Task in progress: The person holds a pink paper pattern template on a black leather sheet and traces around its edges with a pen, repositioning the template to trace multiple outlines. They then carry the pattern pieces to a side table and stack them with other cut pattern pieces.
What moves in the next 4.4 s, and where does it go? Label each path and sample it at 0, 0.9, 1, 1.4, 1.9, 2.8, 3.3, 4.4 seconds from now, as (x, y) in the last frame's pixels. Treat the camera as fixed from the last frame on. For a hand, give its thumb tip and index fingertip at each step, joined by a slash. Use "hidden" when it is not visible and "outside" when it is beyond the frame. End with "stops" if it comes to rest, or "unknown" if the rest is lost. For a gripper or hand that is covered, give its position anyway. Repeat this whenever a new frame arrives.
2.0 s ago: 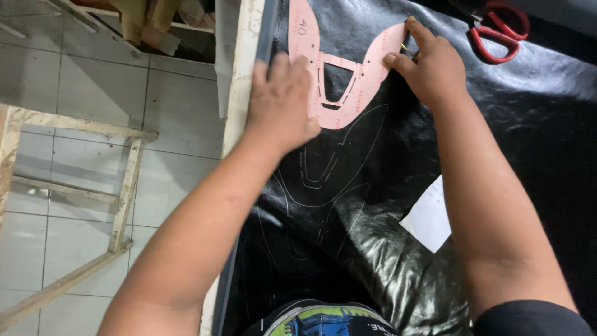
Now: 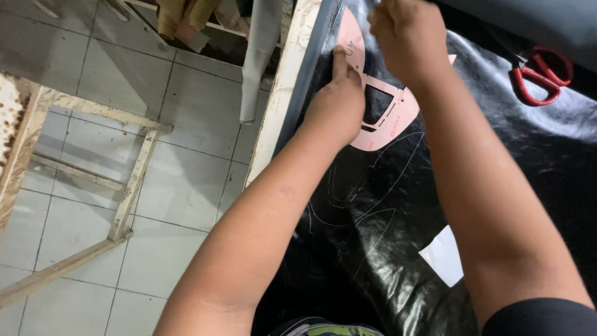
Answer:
pink shoe pattern template marked 40: (392, 114) (399, 115) (398, 115) (408, 99) (406, 116) (410, 119) (414, 116) (414, 118)
thin gold pen: hidden (411, 70) (406, 76) (391, 120) (416, 92) (438, 83) (458, 55) (469, 83)
left hand: (345, 103)/(346, 69) (350, 107)/(355, 70) (346, 110)/(354, 70) (345, 110)/(354, 68) (361, 118)/(356, 91) (379, 116)/(400, 91) (374, 119)/(412, 90) (377, 118)/(415, 92)
right hand: (372, 6)/(372, 11) (402, 67)/(403, 68) (398, 73)/(400, 74) (387, 117)/(389, 112) (416, 86)/(421, 83) (433, 78)/(434, 81) (456, 52)/(455, 51) (485, 75)/(481, 76)

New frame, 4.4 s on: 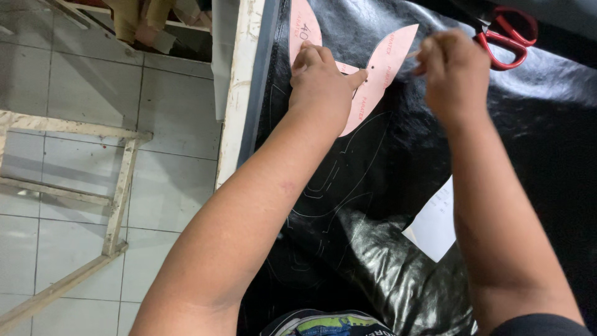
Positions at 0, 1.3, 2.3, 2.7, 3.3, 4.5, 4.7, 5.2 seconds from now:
pink shoe pattern template marked 40: (368, 95) (315, 90) (354, 94) (355, 92) (348, 94) (328, 57) (325, 53) (309, 71)
thin gold pen: (417, 52) (336, 84) (373, 63) (372, 72) (364, 87) (334, 74) (328, 76) (330, 51)
left hand: (330, 100)/(365, 68) (301, 85)/(303, 84) (308, 94)/(305, 84) (325, 126)/(308, 87) (323, 127)/(306, 72) (318, 122)/(302, 66) (317, 120)/(302, 65) (314, 114)/(301, 70)
right hand: (430, 42)/(428, 44) (330, 77)/(336, 76) (382, 51)/(384, 54) (375, 66)/(378, 67) (354, 88)/(361, 86) (324, 76)/(328, 74) (319, 77)/(322, 72) (320, 52)/(325, 49)

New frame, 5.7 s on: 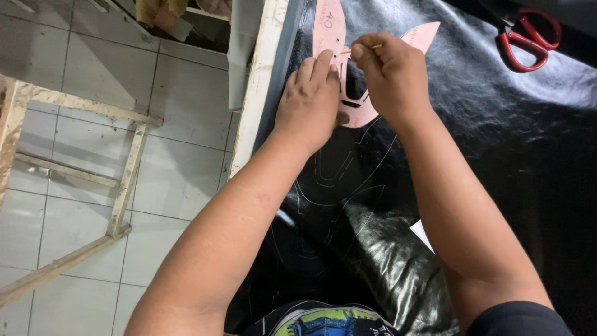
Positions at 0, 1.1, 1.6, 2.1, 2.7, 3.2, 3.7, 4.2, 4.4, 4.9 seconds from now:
pink shoe pattern template marked 40: (342, 75) (380, 86) (388, 84) (391, 84) (385, 97) hidden hidden hidden hidden hidden
thin gold pen: (362, 49) (379, 17) (422, 50) (419, 64) (417, 245) outside outside outside outside outside
left hand: (344, 116)/(333, 74) (345, 112)/(343, 62) (351, 102)/(384, 79) (356, 99)/(386, 77) (346, 135)/(343, 92) outside/(271, 335) outside outside outside outside
right hand: (354, 50)/(356, 47) (387, 2)/(383, 5) (426, 43)/(425, 45) (418, 57)/(420, 60) (426, 232)/(422, 215) outside outside outside outside outside

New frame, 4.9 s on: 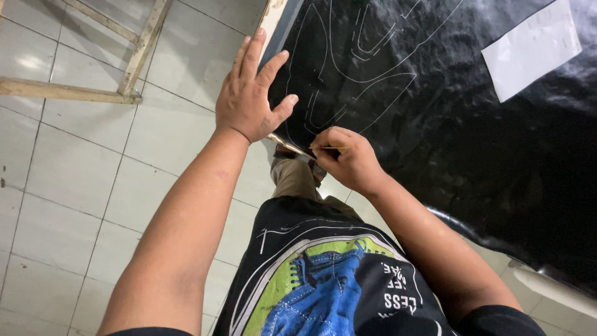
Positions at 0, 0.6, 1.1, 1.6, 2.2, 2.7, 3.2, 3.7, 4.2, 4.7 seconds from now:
thin gold pen: (330, 147) (393, 62) (385, 61) outside outside outside outside outside outside (528, 89)
left hand: (291, 99)/(284, 52) (296, 90)/(289, 43) (296, 87)/(290, 42) (299, 73)/(292, 23) (297, 64)/(290, 15) (300, 48)/outside (298, 41)/outside (301, 42)/outside (304, 49)/outside (307, 67)/(302, 17)
right hand: (316, 153)/(317, 148) (373, 67)/(375, 60) (369, 64)/(372, 56) outside outside outside outside outside outside (534, 91)/(531, 72)

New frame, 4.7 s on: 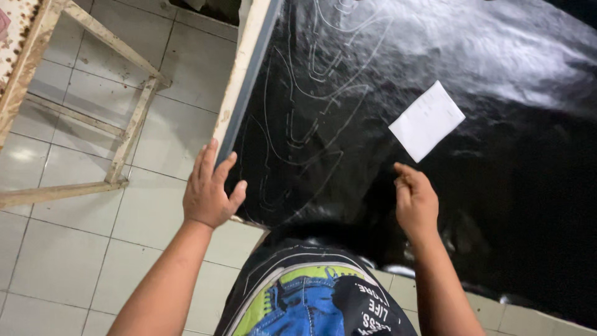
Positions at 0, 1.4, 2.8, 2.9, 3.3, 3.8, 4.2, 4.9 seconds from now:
thin gold pen: (399, 179) (278, 227) (177, 151) (142, 144) hidden hidden hidden hidden
left hand: (243, 184)/(233, 155) (160, 237)/(162, 213) outside outside outside outside outside outside
right hand: (402, 180)/(398, 167) (263, 225)/(276, 208) (163, 149)/(184, 142) (123, 140)/(145, 132) outside outside outside outside

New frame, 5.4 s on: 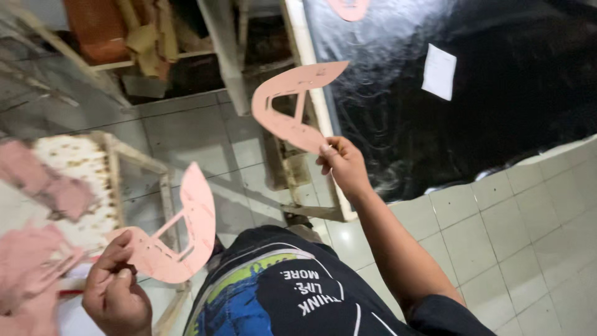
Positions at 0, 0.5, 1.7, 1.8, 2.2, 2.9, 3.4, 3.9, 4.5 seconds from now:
thin gold pen: hidden hidden hidden hidden hidden (305, 133) (216, 210) (212, 224) (216, 232)
pink shoe pattern template marked 37: (294, 103) (411, 100) (346, 114) (337, 139) (348, 97) hidden hidden hidden hidden
pink shoe pattern template with red print: (177, 238) (252, 228) (282, 173) (286, 177) (328, 92) hidden hidden hidden hidden
left hand: (126, 272)/(129, 255) (297, 220)/(255, 198) (324, 196)/(318, 181) (325, 198)/(315, 183) (314, 199)/(294, 188) outside outside outside outside
right hand: (325, 146)/(321, 143) (405, 143)/(399, 138) (371, 146)/(363, 142) (363, 163)/(355, 162) (369, 120)/(366, 119) (297, 143)/(302, 138) (209, 221)/(213, 207) (207, 233)/(209, 219) (207, 242)/(209, 228)

